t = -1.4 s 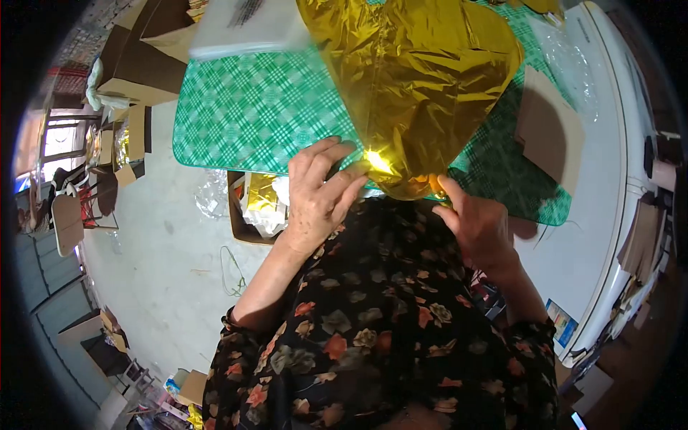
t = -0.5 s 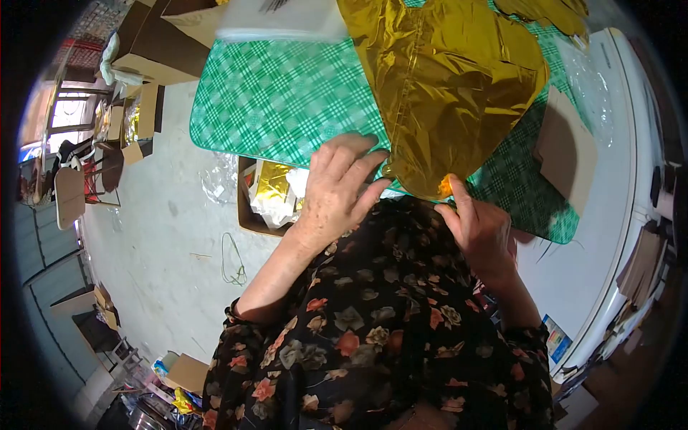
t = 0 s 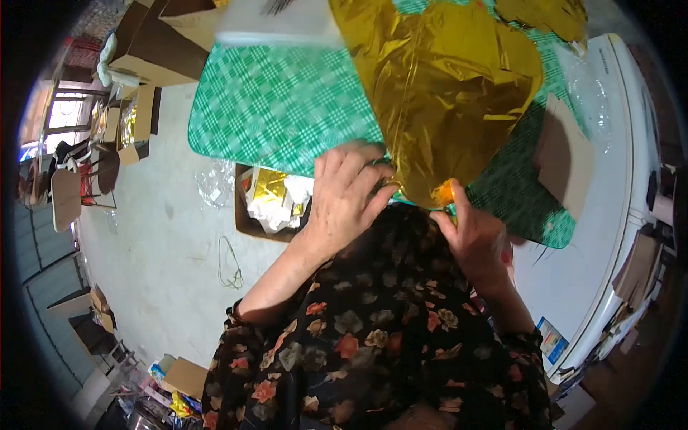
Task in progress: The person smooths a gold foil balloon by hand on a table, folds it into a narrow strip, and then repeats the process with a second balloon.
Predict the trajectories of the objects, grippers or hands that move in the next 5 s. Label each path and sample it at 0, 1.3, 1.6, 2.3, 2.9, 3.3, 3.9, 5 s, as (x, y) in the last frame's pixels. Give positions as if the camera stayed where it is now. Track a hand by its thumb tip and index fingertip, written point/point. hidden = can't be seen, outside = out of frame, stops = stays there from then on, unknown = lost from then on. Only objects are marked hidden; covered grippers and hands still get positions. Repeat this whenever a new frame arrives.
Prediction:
large gold foil balloon: (435, 91) (448, 84) (443, 77) (434, 92) (432, 94) (435, 92) (435, 91) (439, 68)
small gold foil balloon: hidden (528, 164) (517, 157) (497, 250) (478, 267) (478, 267) (478, 267) (498, 146)
left hand: (389, 191)/(388, 171) (434, 194)/(444, 141) (434, 191)/(444, 141) (373, 173)/(381, 153) (385, 191)/(388, 172) (385, 187)/(394, 169) (387, 187)/(389, 174) (431, 182)/(455, 131)
right hand: (431, 219)/(454, 180) (504, 74)/(502, 56) (493, 62)/(495, 43) (502, 158)/(499, 139) (485, 186)/(487, 162) (470, 202)/(475, 169) (472, 201)/(474, 167) (484, 70)/(491, 49)

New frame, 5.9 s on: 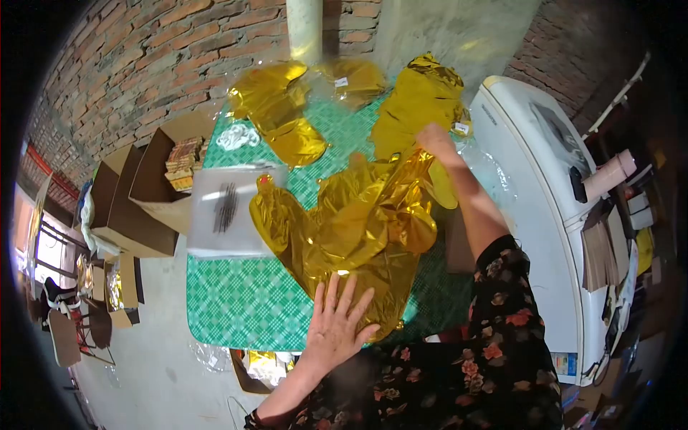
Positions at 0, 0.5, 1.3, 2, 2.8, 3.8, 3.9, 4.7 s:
large gold foil balloon: (349, 242) (348, 230) (345, 228) (342, 226) (344, 254) (356, 247) stops
small gold foil balloon: (414, 188) (407, 119) (409, 111) (401, 117) (411, 110) stops
left hand: (378, 325)/(370, 290) (369, 329)/(370, 292) (355, 313)/(370, 288) (371, 327)/(368, 293) (377, 327)/(369, 288) (315, 233)/(305, 203) (308, 216)/(301, 192) (334, 159)/(327, 152)
right hand: (416, 136)/(420, 138) (421, 110)/(438, 105) (420, 92)/(440, 85) (403, 95)/(413, 81) (321, 227)/(316, 207) (420, 178)/(424, 167) (418, 175)/(423, 166) (414, 161)/(416, 148)

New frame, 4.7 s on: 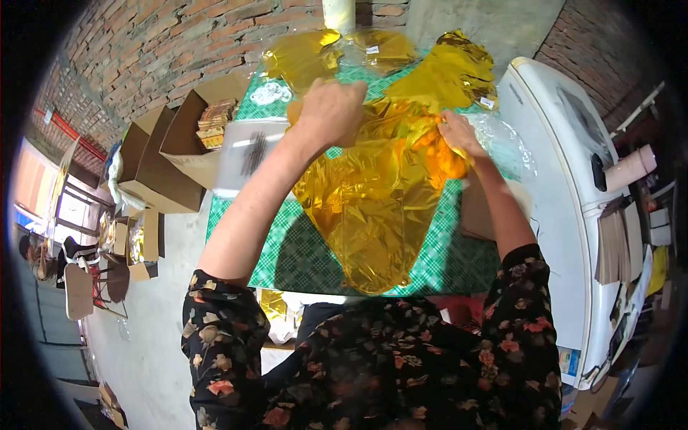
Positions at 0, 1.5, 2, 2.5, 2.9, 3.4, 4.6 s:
large gold foil balloon: (374, 193) (366, 207) (365, 205) (362, 205) (362, 202) (374, 208) (380, 203)
left hand: (358, 108)/(352, 101) (379, 301)/(388, 285) (377, 305)/(387, 298) (362, 299)/(368, 290) (361, 296)/(365, 288) (362, 202)/(354, 175) (383, 197)/(371, 167)
right hand: (438, 125)/(441, 115) (384, 125)/(393, 122) (369, 135)/(373, 132) (352, 131)/(355, 128) (350, 131)/(355, 126) (350, 132)/(353, 127) (388, 128)/(387, 118)

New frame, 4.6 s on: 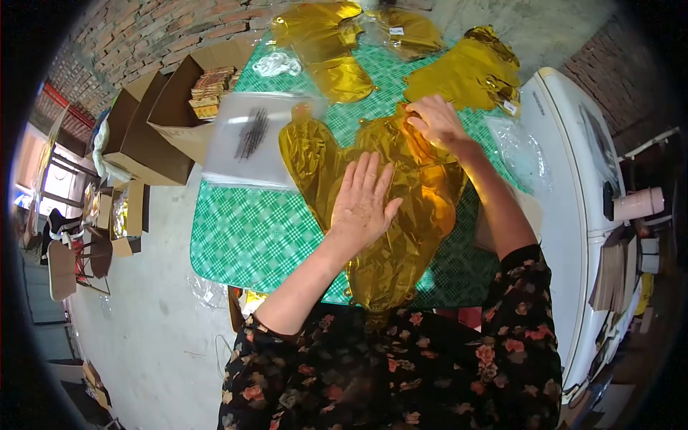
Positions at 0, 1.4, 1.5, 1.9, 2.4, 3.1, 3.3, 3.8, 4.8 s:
right hand: (410, 120)/(409, 108) (376, 131)/(380, 120) (372, 131)/(381, 120) (370, 123)/(378, 121) (371, 123)/(378, 122) (369, 127)/(374, 124) (367, 128)/(372, 124) (381, 157)/(376, 134) (391, 156)/(388, 126)

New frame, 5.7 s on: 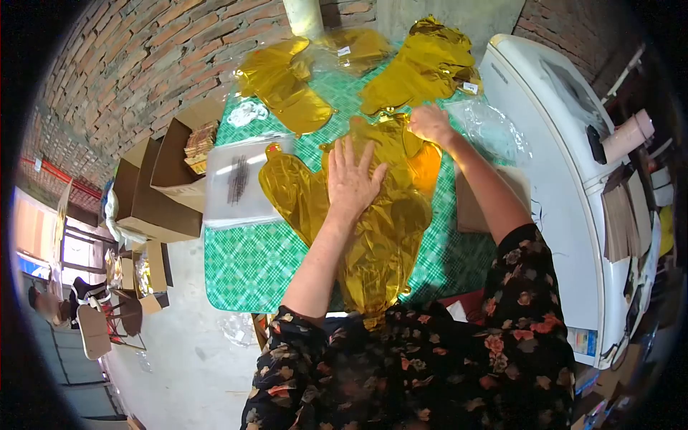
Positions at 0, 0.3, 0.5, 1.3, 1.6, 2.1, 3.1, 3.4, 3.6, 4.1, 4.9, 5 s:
large gold foil balloon: (376, 213) (375, 216) (375, 218) (375, 221) (373, 222) (370, 217) (368, 228) (371, 223) (370, 219) (362, 226) stops
left hand: (383, 166)/(369, 141) (383, 167)/(366, 141) (384, 167)/(360, 141) (374, 168)/(361, 143) (373, 164)/(357, 140) (364, 150)/(365, 122) (365, 159)/(361, 133) (365, 159)/(360, 133) (364, 158)/(360, 133) (367, 175)/(360, 145) (367, 168)/(366, 136) (367, 169)/(367, 137)
right hand: (406, 126)/(413, 125) (377, 108)/(380, 113) (396, 119)/(397, 120) (383, 161)/(371, 141) (384, 161)/(371, 143) (385, 160)/(372, 143) (393, 176)/(382, 156) (437, 150)/(437, 136) (432, 148)/(435, 133) (355, 141)/(356, 130) (388, 198)/(386, 171) (387, 198)/(385, 171)

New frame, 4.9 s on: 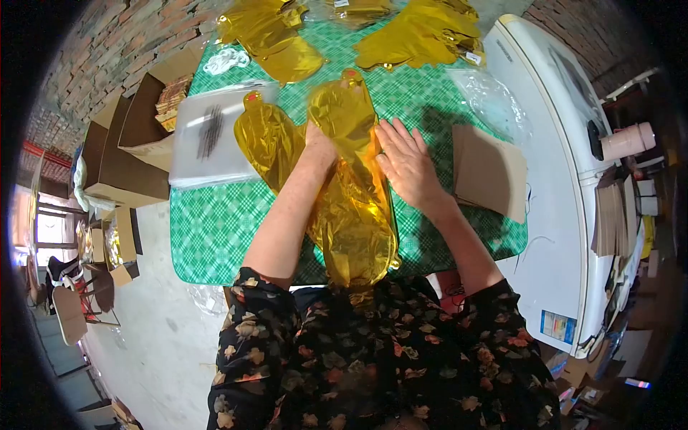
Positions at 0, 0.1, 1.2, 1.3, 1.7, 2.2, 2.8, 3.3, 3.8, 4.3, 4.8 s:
left hand: (358, 124)/(361, 90) (358, 125)/(361, 91) (363, 120)/(361, 86) (365, 121)/(364, 86) (305, 80)/(299, 51) (358, 127)/(358, 101) (356, 128)/(356, 99) (357, 130)/(358, 95) (358, 130)/(358, 94) (358, 130)/(351, 98) (357, 130)/(350, 99)

